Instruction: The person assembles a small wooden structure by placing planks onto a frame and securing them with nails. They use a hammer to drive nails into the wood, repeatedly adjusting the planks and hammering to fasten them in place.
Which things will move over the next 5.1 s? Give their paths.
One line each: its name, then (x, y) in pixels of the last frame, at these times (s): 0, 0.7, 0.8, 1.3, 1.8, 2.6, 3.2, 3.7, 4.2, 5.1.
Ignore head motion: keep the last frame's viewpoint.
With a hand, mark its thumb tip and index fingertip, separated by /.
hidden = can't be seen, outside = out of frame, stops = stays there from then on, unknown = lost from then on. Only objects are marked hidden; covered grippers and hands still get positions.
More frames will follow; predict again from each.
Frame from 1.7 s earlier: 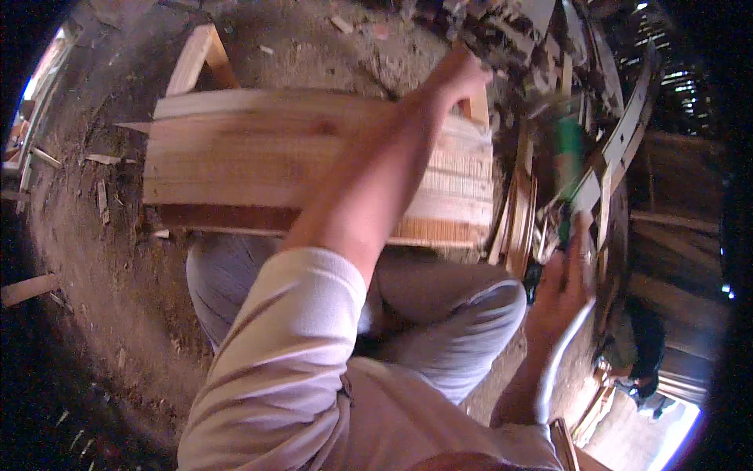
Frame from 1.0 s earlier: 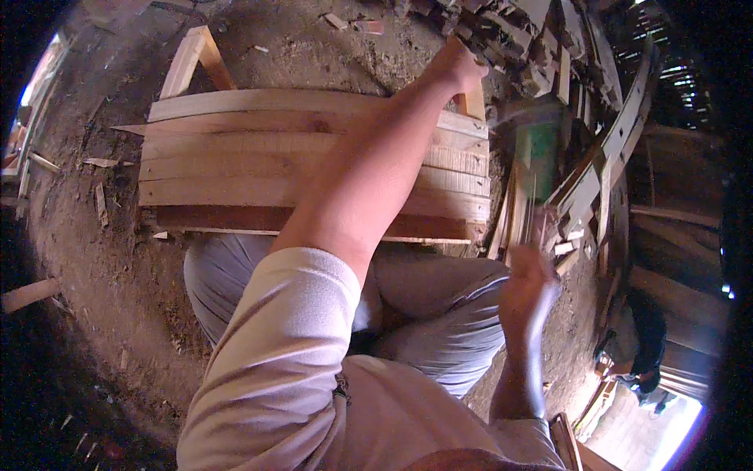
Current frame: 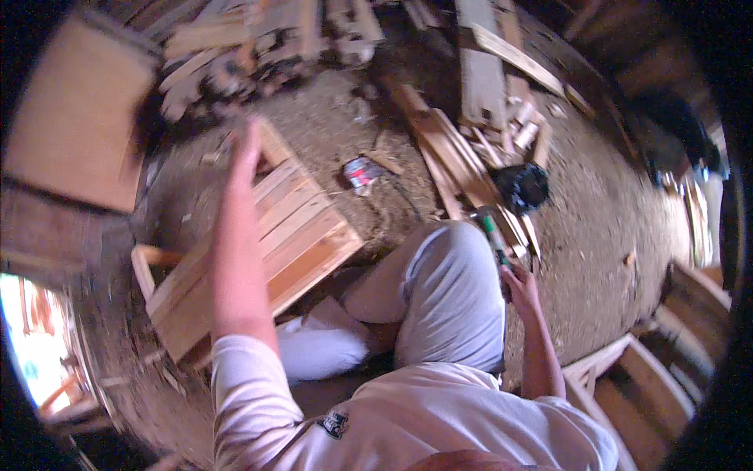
green-handled claw hammer: (498, 250) (484, 278) (484, 278) hidden hidden hidden hidden hidden hidden hidden
slatted wooden frame structure: (265, 253) (239, 262) (242, 266) (248, 260) (251, 260) (250, 258) (247, 264) stops
left hand: (249, 117)/(252, 130) (168, 246)/(165, 264) (170, 250)/(170, 265) (173, 251)/(179, 267) (174, 249)/(183, 277) (177, 246)/(183, 272) (223, 282)/(211, 260) (349, 382)/(344, 372) (139, 308)/(138, 305) (152, 289)/(152, 287)
right hand: (502, 266)/(500, 271) (487, 241)/(490, 243) (497, 226)/(498, 228) (521, 189)/(517, 189) (520, 192)/(520, 190) (526, 191)/(523, 185) (416, 281)/(418, 248) (357, 365)/(339, 336) (512, 242)/(512, 233) (488, 258)/(487, 255)

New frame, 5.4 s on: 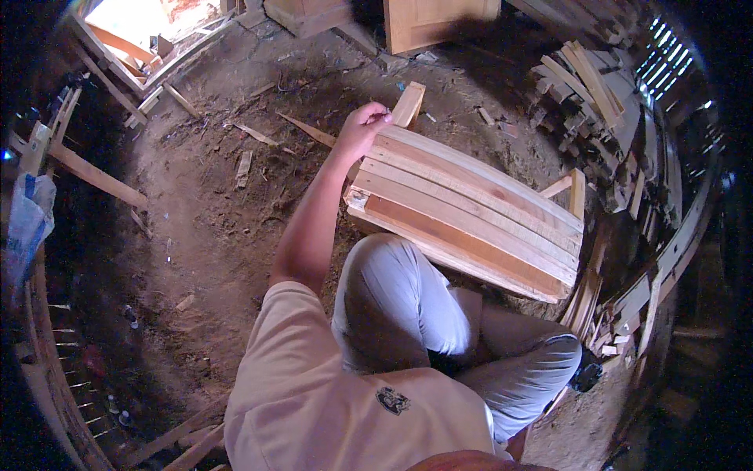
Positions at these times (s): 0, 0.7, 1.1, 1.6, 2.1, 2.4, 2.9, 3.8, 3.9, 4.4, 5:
green-handled claw hammer: hidden (586, 380) (613, 352) (611, 323) (594, 321) (587, 323) (580, 325) (575, 327) (576, 326) (575, 326) (577, 280)
right hand: (537, 382)/(535, 380) (580, 400)/(575, 396) (607, 375)/(598, 377) (603, 352)/(594, 349) (588, 351)/(578, 351) (582, 351)/(572, 350) (574, 351)/(565, 352) (570, 352)/(561, 353) (569, 351)/(560, 353) (569, 350)/(557, 353) (571, 317)/(559, 318)

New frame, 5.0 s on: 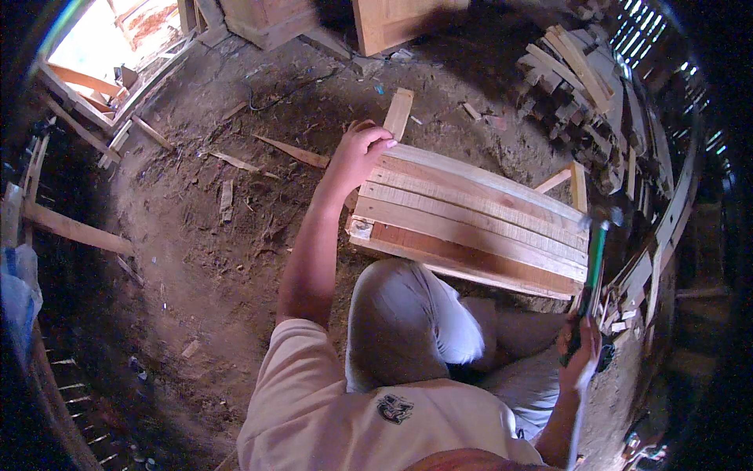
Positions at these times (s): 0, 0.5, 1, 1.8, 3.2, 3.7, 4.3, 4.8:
green-handled claw hammer: (591, 280) (461, 152) (449, 155) (450, 161) (484, 127) (454, 148) (449, 142) (472, 118)
slatted wooden frame structure: (471, 218) (471, 218) (471, 218) (471, 218) (471, 218) (471, 218) (471, 218) (457, 208)
left hand: (394, 143)/(389, 138) (393, 144)/(391, 143) (392, 144)/(391, 143) (388, 147)/(390, 143) (390, 147)/(387, 145) (388, 148)/(388, 146) (373, 142)/(380, 129) (371, 146)/(379, 123)
right hand: (588, 317)/(576, 318) (488, 200)/(487, 169) (477, 194)/(472, 159) (474, 195)/(473, 164) (486, 196)/(483, 161) (487, 193)/(483, 166) (477, 198)/(472, 165) (496, 185)/(496, 151)

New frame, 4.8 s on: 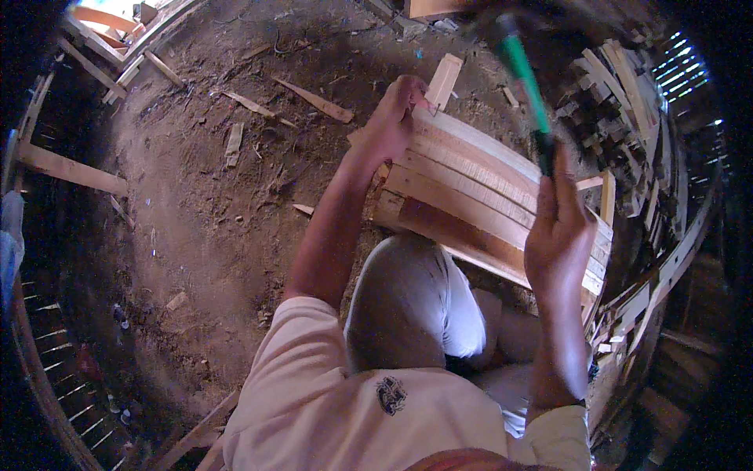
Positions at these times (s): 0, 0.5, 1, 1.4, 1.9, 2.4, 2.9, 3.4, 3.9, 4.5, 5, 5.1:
green-handled claw hammer: (535, 108) (501, 141) (559, 112) (491, 143) (527, 112) (505, 127) (526, 102) (490, 147) (568, 113) (565, 104) (501, 143) (556, 109)
left hand: (408, 112)/(422, 88) (412, 117)/(424, 91) (409, 119)/(421, 96) (409, 119)/(424, 94) (405, 118)/(419, 91) (413, 120)/(410, 93) (402, 187)/(401, 181) (401, 180)/(401, 187) (402, 184)/(401, 192) (398, 184)/(401, 184) stops
right hand: (547, 186)/(553, 150) (529, 195)/(529, 159) (544, 187)/(555, 147) (519, 204)/(519, 167) (543, 190)/(550, 154) (528, 188)/(526, 157) (540, 176)/(548, 138) (519, 199)/(516, 168) (550, 185)/(569, 149) (552, 173)/(566, 136) (528, 195)/(523, 160) (553, 183)/(563, 139)

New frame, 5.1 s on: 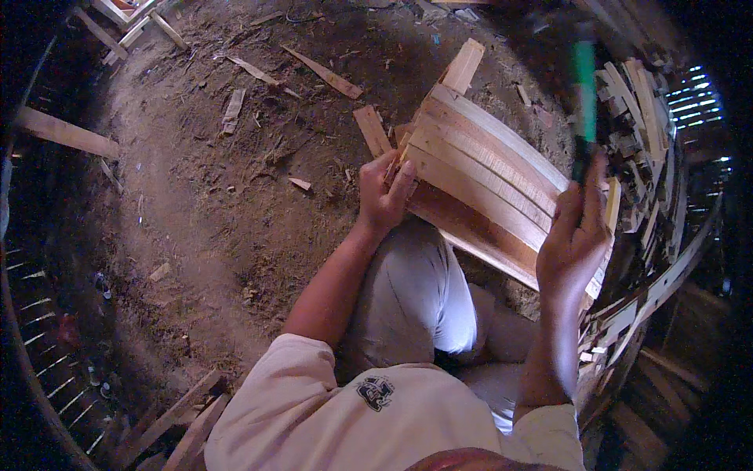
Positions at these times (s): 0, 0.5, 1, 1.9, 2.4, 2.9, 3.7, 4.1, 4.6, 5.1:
green-handled claw hammer: (585, 118) (505, 141) (565, 128) (551, 389) (514, 398) stops
slatted wooden frame structure: (501, 185) (503, 190) (499, 187) (484, 192) (495, 196) (479, 183) (478, 174) (479, 178) (489, 189) (487, 186)
left hand: (412, 169)/(411, 166) (414, 166)/(417, 164) (408, 169)/(412, 170) (334, 148)/(333, 135) (353, 128)/(354, 116) (311, 118)/(310, 108) (319, 120)/(323, 117) (310, 118)/(319, 128) (324, 125)/(323, 144) (320, 128)/(327, 131)
right hand: (570, 190)/(586, 149) (533, 198)/(534, 158) (537, 192)/(562, 151) (539, 392)/(535, 396) (519, 389)/(522, 389) (547, 369)/(547, 366) (549, 378)/(550, 375) (552, 378)/(550, 376) (529, 383)/(533, 379) (527, 356)/(531, 355)

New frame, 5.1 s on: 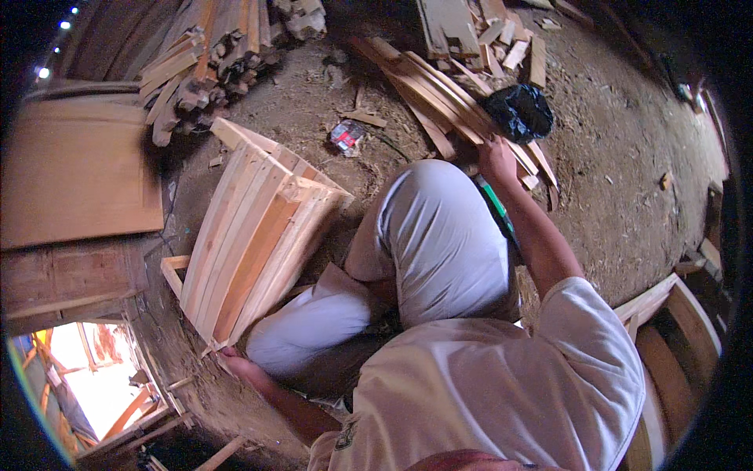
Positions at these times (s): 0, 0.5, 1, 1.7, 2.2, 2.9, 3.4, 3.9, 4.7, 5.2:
thin wooden plank: (466, 104) (368, 68) (175, 233) (207, 217) (211, 214) (210, 212) (206, 214) (209, 213) (221, 214) (221, 214)
left hand: (214, 354)/(221, 344) (229, 350)/(229, 344) (231, 349)/(231, 344) (171, 281)/(175, 284) (185, 286)/(191, 301) (185, 293)/(195, 308) (182, 294)/(192, 307) stops
right hand: (484, 156)/(486, 148) (475, 118)/(474, 110) (213, 178)/(206, 180) (258, 135)/(260, 117) (249, 139)/(245, 125) (255, 128)/(249, 126) (249, 136)/(244, 130) (251, 134)/(246, 128) (257, 114)/(249, 113) (261, 104)/(257, 105)

